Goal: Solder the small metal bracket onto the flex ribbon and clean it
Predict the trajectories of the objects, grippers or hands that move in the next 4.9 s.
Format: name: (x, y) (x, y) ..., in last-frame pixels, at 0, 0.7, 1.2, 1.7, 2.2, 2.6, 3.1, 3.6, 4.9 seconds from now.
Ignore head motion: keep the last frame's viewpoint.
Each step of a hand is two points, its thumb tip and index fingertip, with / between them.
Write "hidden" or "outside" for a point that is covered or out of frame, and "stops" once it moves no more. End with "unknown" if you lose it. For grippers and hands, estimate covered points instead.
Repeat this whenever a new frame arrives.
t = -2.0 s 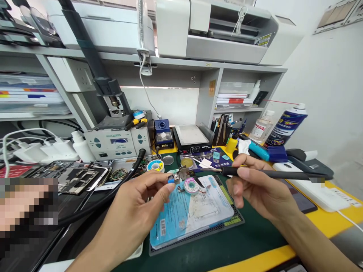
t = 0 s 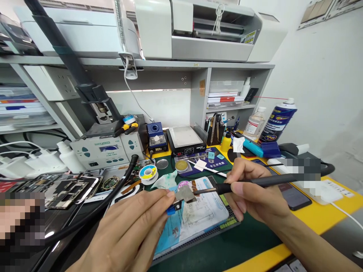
black soldering iron: (255, 183) (248, 183) (244, 176) (239, 173) (240, 175) (240, 176) (240, 176) (239, 175) (237, 185)
metal bracket with blue grip and flex ribbon: (185, 194) (186, 195) (189, 199) (190, 200) (190, 201) (190, 201) (191, 202) (190, 201) (179, 190)
left hand: (154, 214)/(168, 200) (153, 223)/(170, 207) (155, 216)/(172, 200) (156, 219)/(172, 203) (157, 221)/(173, 203) (157, 222)/(173, 204) (159, 223)/(175, 204) (161, 219)/(176, 202) (169, 199)/(169, 215)
right hand: (231, 185)/(235, 187) (230, 183)/(232, 185) (229, 179)/(231, 181) (226, 178)/(229, 180) (229, 182)/(230, 182) (228, 184)/(230, 184) (228, 184)/(229, 184) (226, 182)/(228, 182) (216, 178)/(221, 187)

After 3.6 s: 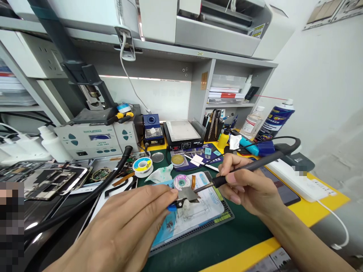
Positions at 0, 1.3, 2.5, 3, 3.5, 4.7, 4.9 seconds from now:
black soldering iron: (241, 171) (239, 180) (214, 168) (213, 169) (211, 171) (214, 167) (215, 167)
metal bracket with blue grip and flex ribbon: (188, 195) (176, 184) (180, 190) (181, 192) (181, 194) (180, 191) (179, 189)
left hand: (156, 214)/(173, 196) (166, 192)/(165, 210) (171, 197)/(173, 211) (171, 200)/(173, 213) (172, 202)/(174, 215) (170, 199)/(174, 212) (170, 199)/(172, 211)
right hand: (226, 177)/(228, 177) (217, 173)/(221, 182) (209, 160)/(216, 171) (207, 161)/(211, 169) (205, 163)/(209, 172) (211, 159)/(215, 165) (211, 159)/(216, 167)

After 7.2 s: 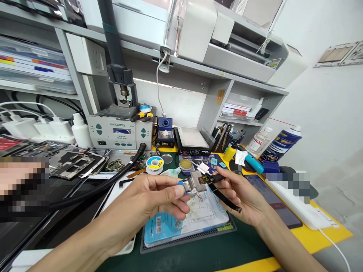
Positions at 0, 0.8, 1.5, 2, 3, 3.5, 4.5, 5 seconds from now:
black soldering iron: (218, 178) (219, 178) (220, 177) (228, 173) (250, 183) (248, 184) (245, 187) (245, 187)
metal bracket with blue grip and flex ribbon: (196, 184) (197, 184) (197, 185) (194, 185) (188, 179) (190, 189) (189, 193) (187, 192)
left hand: (189, 189)/(190, 198) (190, 188)/(190, 197) (191, 187)/(191, 197) (190, 189)/(186, 199) (183, 179)/(180, 190) (185, 186)/(180, 199) (186, 189)/(183, 202) (184, 187)/(179, 205)
right hand: (215, 169)/(223, 180) (215, 170)/(223, 182) (216, 169)/(223, 179) (224, 165)/(224, 171) (232, 177)/(232, 186) (228, 178)/(232, 189) (223, 181)/(227, 193) (222, 182)/(227, 193)

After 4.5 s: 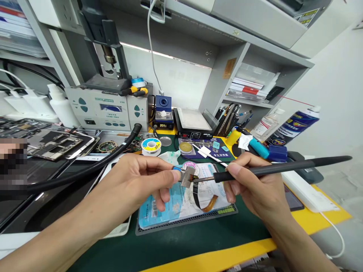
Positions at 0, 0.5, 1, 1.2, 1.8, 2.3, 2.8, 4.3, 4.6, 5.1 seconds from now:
black soldering iron: (258, 172) (259, 172) (259, 172) (261, 171) (259, 173) (259, 173) (259, 174) (265, 179) (267, 186) (267, 189)
left hand: (185, 172)/(181, 186) (183, 170)/(177, 190) (184, 168)/(176, 187) (185, 168)/(175, 188) (183, 167)/(174, 188) (182, 165)/(174, 187) (180, 164)/(172, 187) (179, 161)/(172, 186) stops
right hand: (230, 164)/(234, 178) (229, 165)/(234, 178) (230, 165)/(234, 179) (232, 165)/(235, 177) (228, 167)/(232, 180) (228, 169)/(231, 180) (227, 170)/(230, 180) (228, 175)/(228, 176) (228, 179)/(229, 181) (228, 180)/(228, 183)

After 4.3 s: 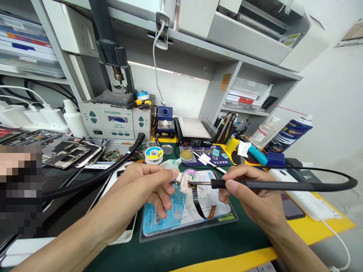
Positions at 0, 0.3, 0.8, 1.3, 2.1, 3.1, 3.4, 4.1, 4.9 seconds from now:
black soldering iron: (258, 185) (260, 191) (260, 194) (261, 195) (261, 196) (262, 198) (261, 197) (260, 199) (259, 203)
left hand: (180, 169)/(174, 192) (180, 169)/(174, 193) (180, 169)/(173, 193) (179, 168)/(173, 192) (180, 167)/(172, 192) (178, 167)/(171, 193) (179, 167)/(172, 191) (178, 166)/(172, 191) (180, 166)/(172, 184)
right hand: (226, 181)/(225, 182) (225, 185)/(226, 188) (225, 187)/(226, 190) (225, 188)/(226, 190) (226, 188)/(225, 191) (227, 189)/(228, 193) (227, 188)/(226, 191) (224, 190)/(224, 191) (224, 192)/(224, 191)

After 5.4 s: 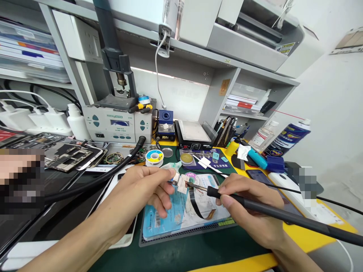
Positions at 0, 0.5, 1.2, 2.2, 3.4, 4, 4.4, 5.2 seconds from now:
black soldering iron: (257, 207) (258, 208) (258, 208) (256, 209) (259, 214) (260, 214) (259, 211) (258, 210)
left hand: (179, 169)/(172, 189) (178, 168)/(173, 193) (179, 168)/(173, 192) (180, 168)/(174, 192) (177, 168)/(173, 192) (183, 166)/(174, 192) (180, 166)/(179, 189) (180, 169)/(180, 188)

